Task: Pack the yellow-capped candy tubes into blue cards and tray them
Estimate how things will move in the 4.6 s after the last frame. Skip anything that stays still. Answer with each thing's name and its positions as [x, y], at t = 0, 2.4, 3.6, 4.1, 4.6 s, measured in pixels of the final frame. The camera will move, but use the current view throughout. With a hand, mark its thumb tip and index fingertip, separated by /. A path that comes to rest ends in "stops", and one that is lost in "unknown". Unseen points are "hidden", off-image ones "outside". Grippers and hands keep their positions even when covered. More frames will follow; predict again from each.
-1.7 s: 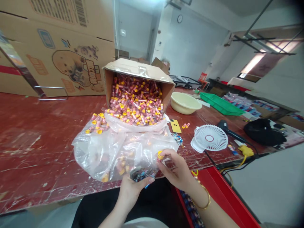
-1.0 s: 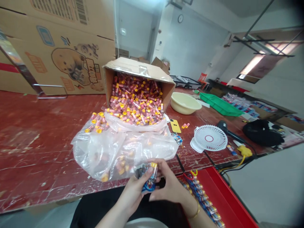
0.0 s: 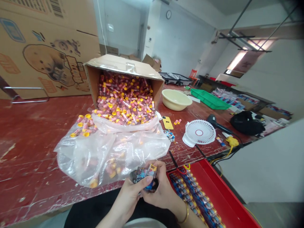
stack of blue cards: [138, 176] hidden [121, 176] [123, 181] [127, 181]
yellow-capped candy tube: hidden hidden [132, 112] [142, 147] [141, 153]
right hand: [144, 191]/[150, 168] outside [129, 114]/[131, 111] [139, 153]/[144, 145] [140, 155]/[144, 149]

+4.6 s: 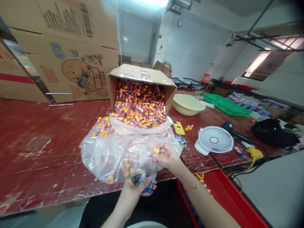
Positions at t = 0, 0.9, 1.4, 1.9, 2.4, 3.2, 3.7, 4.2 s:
stack of blue cards: [142, 181] [146, 183] [149, 185] [149, 184] [149, 183] [150, 181] [153, 179] [152, 179]
yellow-capped candy tube: [155, 155] [163, 168] [162, 169] [165, 155] [157, 159] [162, 177] stops
left hand: [152, 176]/[152, 176] [152, 175]/[155, 177] [160, 186]/[158, 182] [162, 185]/[158, 183] [162, 185]/[159, 182] [163, 181]/[163, 179] [168, 181]/[166, 179] [168, 180]/[165, 176]
right hand: [154, 156]/[158, 151] [157, 175]/[165, 168] [155, 177]/[161, 171] [163, 153]/[167, 154] [154, 159]/[159, 158] [156, 197]/[161, 175] [159, 197]/[165, 177] [159, 197]/[165, 176]

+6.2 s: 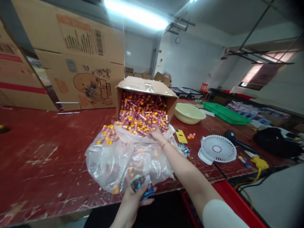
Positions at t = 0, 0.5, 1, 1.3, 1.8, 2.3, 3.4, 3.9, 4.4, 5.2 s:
stack of blue cards: [142, 186] [140, 186] [145, 189] [146, 190] [149, 191] [148, 188] [153, 190] [160, 192] [157, 190] [143, 188]
yellow-capped candy tube: hidden hidden [155, 131] [165, 160] [165, 166] [160, 176] [170, 186] [214, 201] hidden hidden
blue card sleeve: hidden hidden hidden hidden hidden [157, 199] [167, 194] [209, 200] hidden hidden
left hand: [149, 181]/[148, 180] [147, 178]/[147, 181] [152, 181]/[152, 185] [159, 188]/[155, 188] [161, 192]/[156, 190] [160, 184]/[160, 184] [164, 183]/[163, 181] [168, 186]/[164, 183] [166, 187]/[161, 184] [149, 182]/[146, 179]
right hand: [146, 130]/[147, 129] [138, 129]/[139, 128] [152, 134]/[152, 128] [164, 168]/[164, 151] [163, 177]/[163, 162] [160, 195]/[161, 175] [164, 202]/[173, 180] [211, 203]/[222, 201] [205, 182]/[213, 177] [149, 134]/[149, 133]

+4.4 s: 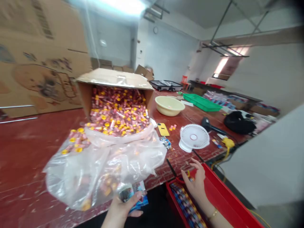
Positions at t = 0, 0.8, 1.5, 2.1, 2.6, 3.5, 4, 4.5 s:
stack of blue cards: [133, 195] [115, 198] [119, 205] [118, 202] [122, 199] [126, 203] [121, 196] [124, 198]
yellow-capped candy tube: hidden [129, 132] [127, 175] [145, 178] [143, 179] [134, 177] [134, 193] [140, 189]
left hand: [142, 189]/[138, 186] [121, 190]/[121, 186] [133, 199]/[130, 197] [127, 187]/[131, 190] [132, 194]/[133, 191] [139, 203]/[134, 196] [133, 186]/[136, 185] [138, 192]/[139, 192]
right hand: [183, 171]/[190, 165] [121, 135]/[122, 133] [125, 181]/[130, 171] [134, 178]/[144, 174] [132, 187]/[143, 177] [126, 180]/[135, 173] [133, 217]/[135, 187] [134, 215]/[137, 185]

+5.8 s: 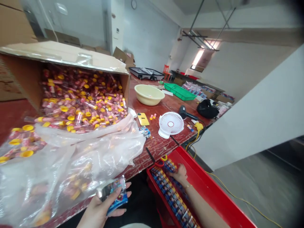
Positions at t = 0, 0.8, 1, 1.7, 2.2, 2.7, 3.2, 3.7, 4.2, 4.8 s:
stack of blue cards: [113, 193] [79, 214] [80, 212] [82, 209] [81, 209] [80, 205] [85, 208] [97, 204] [110, 194] [86, 208]
yellow-capped candy tube: hidden hidden [91, 130] [101, 149] [98, 177] [96, 192] [106, 189] [156, 161] [176, 172] hidden
blue card sleeve: hidden hidden hidden hidden [95, 208] [93, 208] [102, 206] [153, 167] [173, 172] hidden
left hand: [122, 185]/[123, 181] [83, 198]/[92, 195] [87, 197]/[94, 194] [100, 199]/[96, 197] [100, 197]/[102, 191] [99, 189]/[104, 184] [101, 195]/[106, 189] [107, 190]/[112, 183] [118, 184]/[119, 179] [98, 193]/[102, 191]
right hand: [170, 173]/[178, 166] [68, 132]/[70, 131] [88, 136]/[83, 130] [100, 154]/[100, 141] [95, 187]/[101, 172] outside/[96, 190] [101, 216]/[103, 188] [148, 173]/[157, 157] [172, 176]/[179, 171] [91, 135]/[89, 132]

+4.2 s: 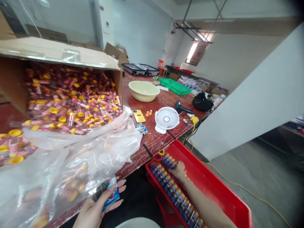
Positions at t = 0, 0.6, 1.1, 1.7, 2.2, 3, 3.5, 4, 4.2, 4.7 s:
stack of blue cards: [106, 193] [81, 208] [74, 214] [84, 208] [85, 208] [85, 210] [88, 206] [78, 206] [77, 203] [81, 208]
yellow-capped candy tube: hidden [78, 128] [86, 155] [95, 169] [90, 176] [95, 179] [97, 175] [89, 198] [96, 193] [103, 189]
blue card sleeve: hidden hidden hidden hidden hidden [98, 209] [98, 208] [89, 216] [92, 212] [98, 207]
left hand: [113, 182]/[115, 177] [93, 193]/[98, 191] [91, 202]/[90, 198] [101, 198]/[100, 195] [104, 201]/[99, 196] [103, 198]/[104, 196] [105, 200]/[103, 198] [95, 191]/[101, 187] [92, 188]/[100, 185] [98, 196]/[103, 188]
right hand: [169, 169]/[175, 163] [82, 136]/[79, 133] [81, 160]/[87, 149] [91, 175]/[98, 164] [94, 180]/[91, 177] [92, 178]/[103, 167] [94, 184]/[99, 174] [86, 212]/[94, 186] outside/[92, 191] [100, 216]/[99, 187]

